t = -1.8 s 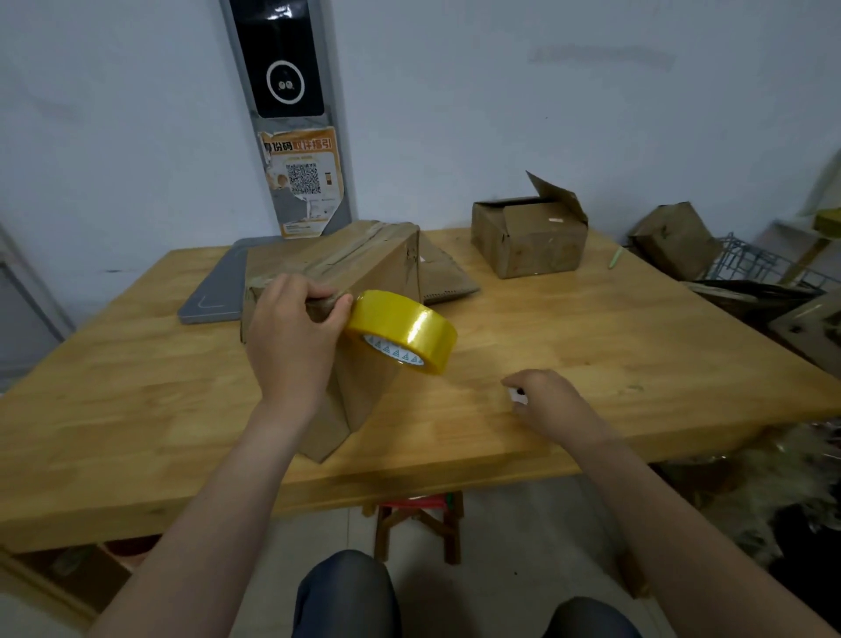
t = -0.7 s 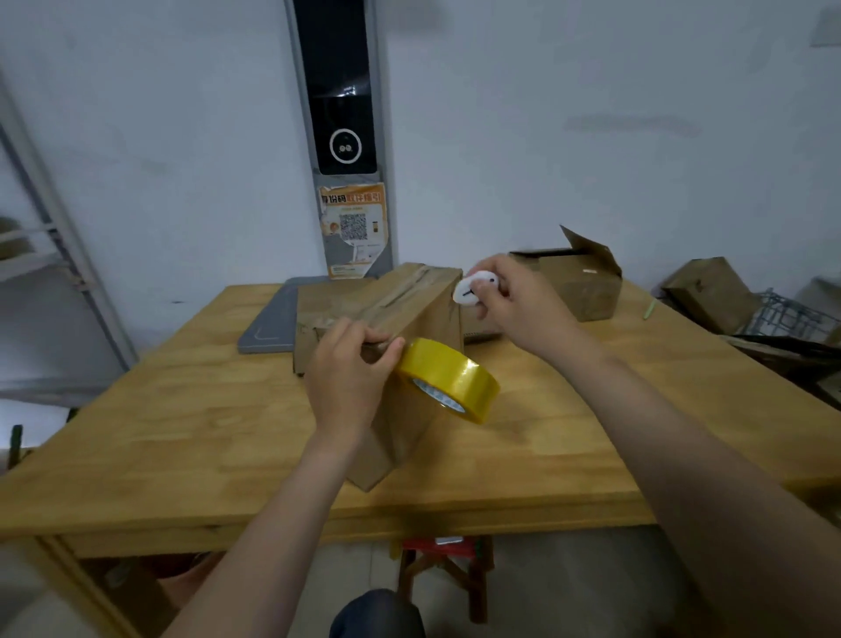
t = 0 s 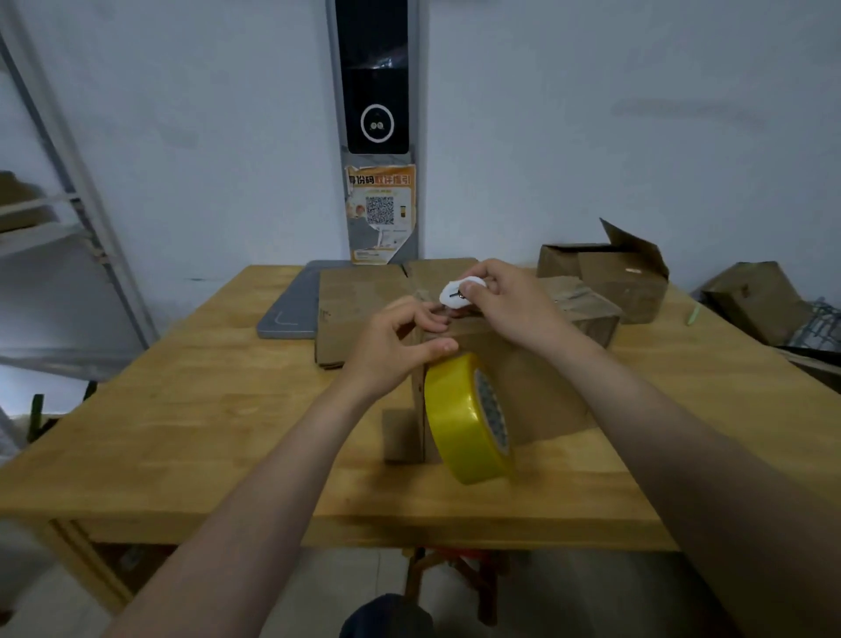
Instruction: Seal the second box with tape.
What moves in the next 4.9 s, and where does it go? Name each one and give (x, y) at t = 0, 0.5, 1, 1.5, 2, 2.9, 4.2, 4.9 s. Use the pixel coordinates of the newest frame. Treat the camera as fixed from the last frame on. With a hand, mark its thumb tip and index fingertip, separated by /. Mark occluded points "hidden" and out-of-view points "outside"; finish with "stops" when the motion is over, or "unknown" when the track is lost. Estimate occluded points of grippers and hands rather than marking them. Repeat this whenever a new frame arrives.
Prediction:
narrow brown cardboard box marked 24: (515, 368) (515, 349) (516, 346) (520, 346) (521, 347) (525, 344) (527, 341) (524, 348)
yellow packing tape roll: (467, 418) (461, 395) (461, 391) (488, 380) (487, 381) (490, 379) (477, 410) (481, 413)
small white oval cutter: (463, 292) (488, 257) (488, 254) (471, 267) (477, 292) (480, 297) (462, 313) (464, 339)
left hand: (451, 346)/(440, 335) (455, 331)/(442, 320) (462, 324)/(446, 313) (468, 318)/(452, 306) (466, 316)/(454, 304) (467, 337)/(471, 344) (462, 364)/(459, 360) (463, 363)/(468, 360)
right hand: (465, 282)/(462, 285) (492, 249)/(487, 250) (494, 247)/(486, 248) (478, 260)/(468, 258) (482, 285)/(475, 283) (482, 290)/(476, 290) (460, 321)/(460, 317) (462, 346)/(462, 344)

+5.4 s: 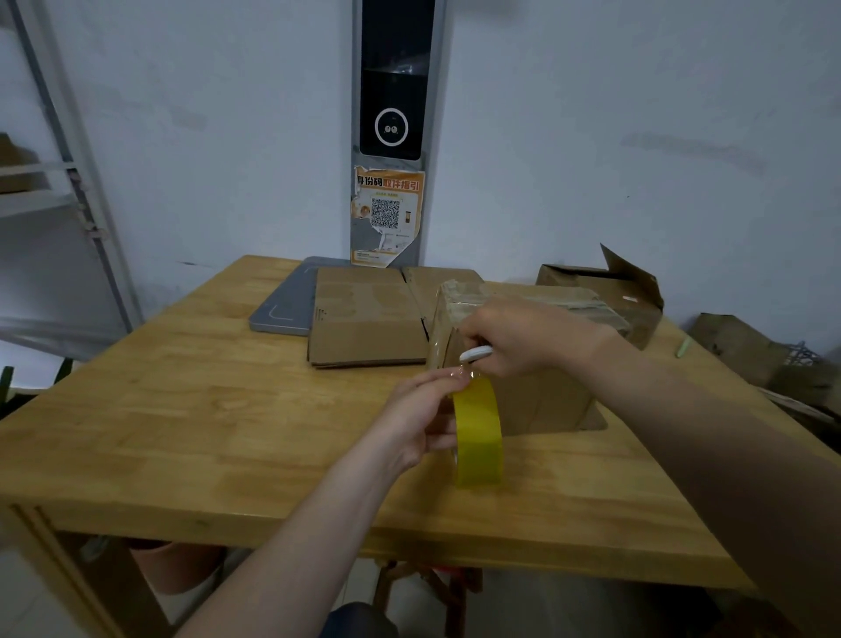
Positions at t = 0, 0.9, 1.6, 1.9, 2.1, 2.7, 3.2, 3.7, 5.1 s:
narrow brown cardboard box marked 24: (526, 368) (527, 367) (527, 365) (532, 365) (536, 364) (543, 360) (542, 361) (541, 357) (615, 448)
yellow packing tape roll: (477, 430) (478, 430) (438, 433) (409, 362) (431, 341) (445, 324) (432, 351) (452, 328) (553, 368)
small white oval cutter: (476, 354) (468, 362) (499, 344) (511, 330) (523, 313) (520, 310) (518, 312) (614, 321) (703, 359)
left hand: (471, 376)/(473, 374) (466, 377)/(464, 372) (423, 371)/(432, 381) (431, 313)/(396, 309) (469, 313)/(427, 289) (497, 331)/(446, 291) (474, 327)/(431, 305) (484, 293)/(453, 274) (573, 365)/(551, 321)
right hand: (475, 356)/(486, 356) (459, 371)/(470, 367) (490, 357)/(505, 354) (497, 340)/(511, 340) (506, 323)/(516, 326) (504, 319)/(514, 324) (502, 322)/(511, 326) (590, 322)/(593, 329) (655, 354)/(653, 357)

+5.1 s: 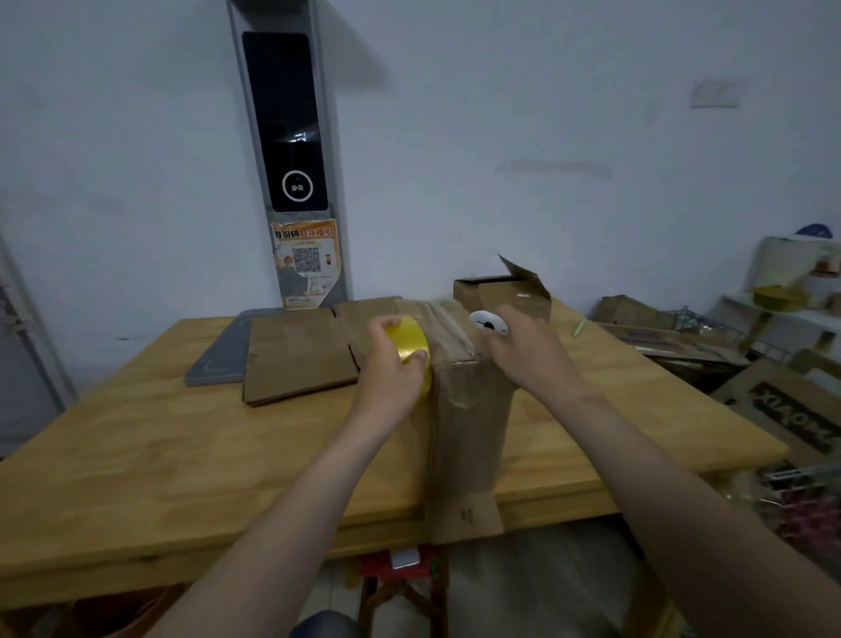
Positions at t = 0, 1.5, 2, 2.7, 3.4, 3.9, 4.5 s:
narrow brown cardboard box marked 24: (460, 401) (407, 390) stops
yellow packing tape roll: (409, 353) (334, 362) (367, 424) (417, 426) (443, 367) (500, 354) (485, 359)
small white oval cutter: (489, 322) (513, 452) stops
left hand: (423, 348)/(400, 318) (335, 323)/(340, 307) (338, 373)/(349, 365) (388, 361)/(390, 353) (352, 293)/(353, 290) (311, 344)/(311, 341) (334, 345)/(335, 340)
right hand: (486, 329)/(489, 332) (422, 322)/(416, 326) (352, 406)/(366, 424) (405, 394)/(419, 421) (427, 404)/(438, 312) (497, 373)/(469, 341) (484, 369)/(459, 340)

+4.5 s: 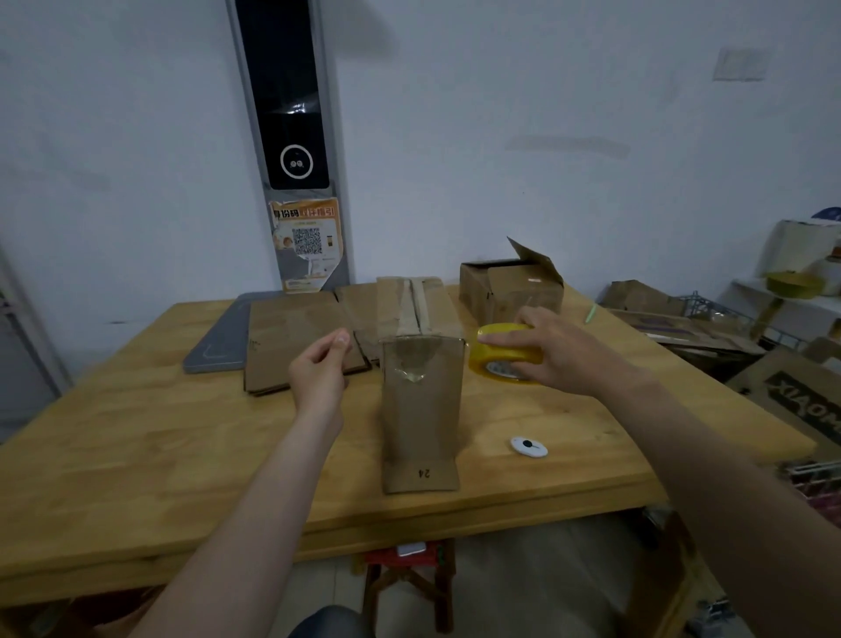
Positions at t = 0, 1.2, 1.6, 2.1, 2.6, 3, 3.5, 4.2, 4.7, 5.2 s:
narrow brown cardboard box marked 24: (422, 375) (394, 376) (395, 376) (395, 375) (396, 378) (397, 376) (393, 375) (389, 374) (385, 374) (367, 379)
yellow packing tape roll: (506, 351) (464, 361) (465, 362) (459, 365) (468, 376) (464, 365) (464, 367) (464, 369) (440, 376) (422, 377)
left hand: (342, 335)/(343, 329) (379, 344)/(366, 312) (374, 326)/(324, 317) (417, 344)/(397, 309) (435, 337)/(440, 329) (433, 351)/(422, 327) (387, 350)/(393, 328) (329, 356)/(360, 333) (374, 348)/(383, 335) (371, 352)/(374, 338)
right hand: (505, 362)/(478, 330) (465, 377)/(439, 342) (462, 374)/(439, 343) (454, 374)/(430, 344) (465, 382)/(446, 340) (466, 378)/(441, 338) (467, 379)/(444, 337) (463, 376)/(439, 337) (440, 389)/(420, 343) (415, 404)/(421, 363)

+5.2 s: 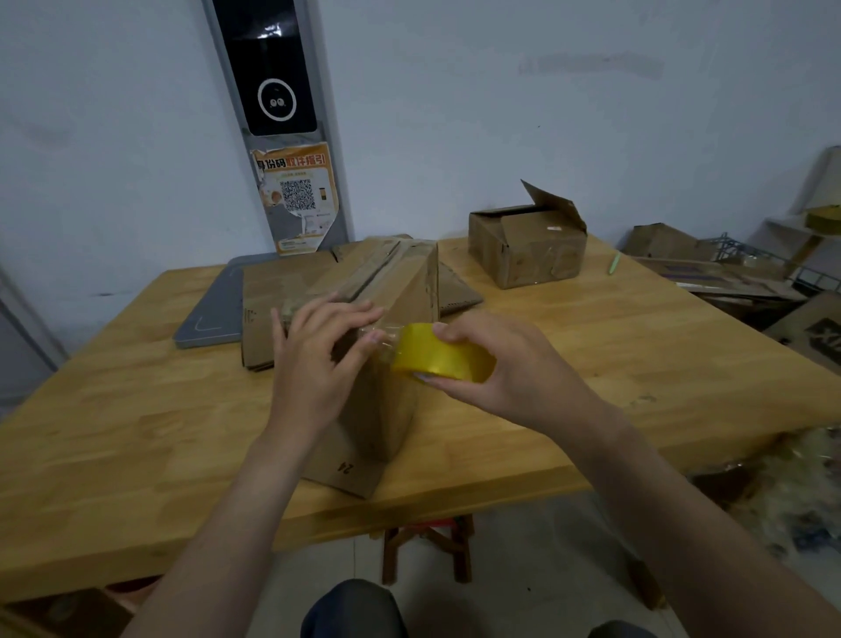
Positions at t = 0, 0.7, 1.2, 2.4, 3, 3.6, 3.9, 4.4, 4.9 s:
narrow brown cardboard box marked 24: (374, 355) (372, 346) (398, 282) (477, 293) (432, 317) (420, 311) stops
yellow packing tape roll: (440, 354) (425, 355) (418, 384) (413, 345) (356, 299) (381, 351) (373, 352) (371, 371) (371, 371)
left hand: (377, 326)/(380, 308) (387, 340)/(289, 293) (417, 302)/(368, 160) (400, 202)/(357, 145) (391, 228)/(348, 197) (415, 298)/(392, 290) (406, 303)/(390, 297) (406, 314)/(404, 308) (412, 312)/(407, 307)
right hand: (433, 386)/(438, 337) (412, 376)/(413, 332) (437, 364)/(434, 315) (420, 229)/(455, 153) (442, 243)/(484, 207) (430, 289)/(440, 258) (425, 292)/(438, 259) (422, 301)/(442, 255) (411, 309)/(441, 261)

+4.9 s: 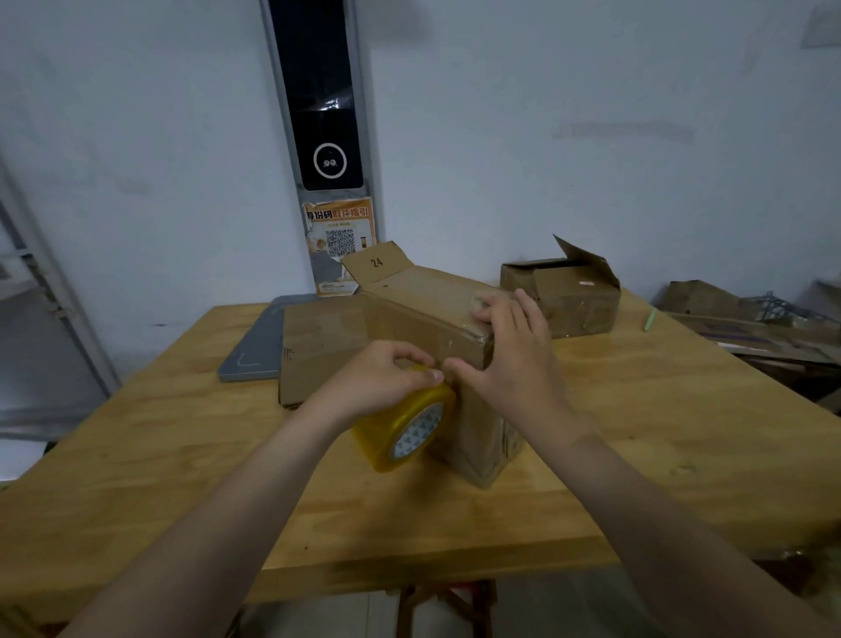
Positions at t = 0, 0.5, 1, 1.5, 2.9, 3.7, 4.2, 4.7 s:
small white oval cutter: (588, 483) (588, 483) (585, 474) (587, 377) (509, 306) (504, 304) (459, 365) (456, 367)
left hand: (445, 366)/(440, 360) (452, 372)/(445, 363) (451, 374)/(442, 364) (452, 371)/(443, 362) (447, 375)/(436, 367) (438, 380)/(436, 375) (438, 373)/(444, 377) (441, 370)/(445, 379)
right hand: (444, 362)/(475, 317) (568, 389)/(573, 366) (581, 470)/(609, 502) (579, 381)/(579, 381) (512, 310)/(491, 290) (494, 297)/(474, 296) (444, 367)/(453, 361) (441, 365)/(457, 367)

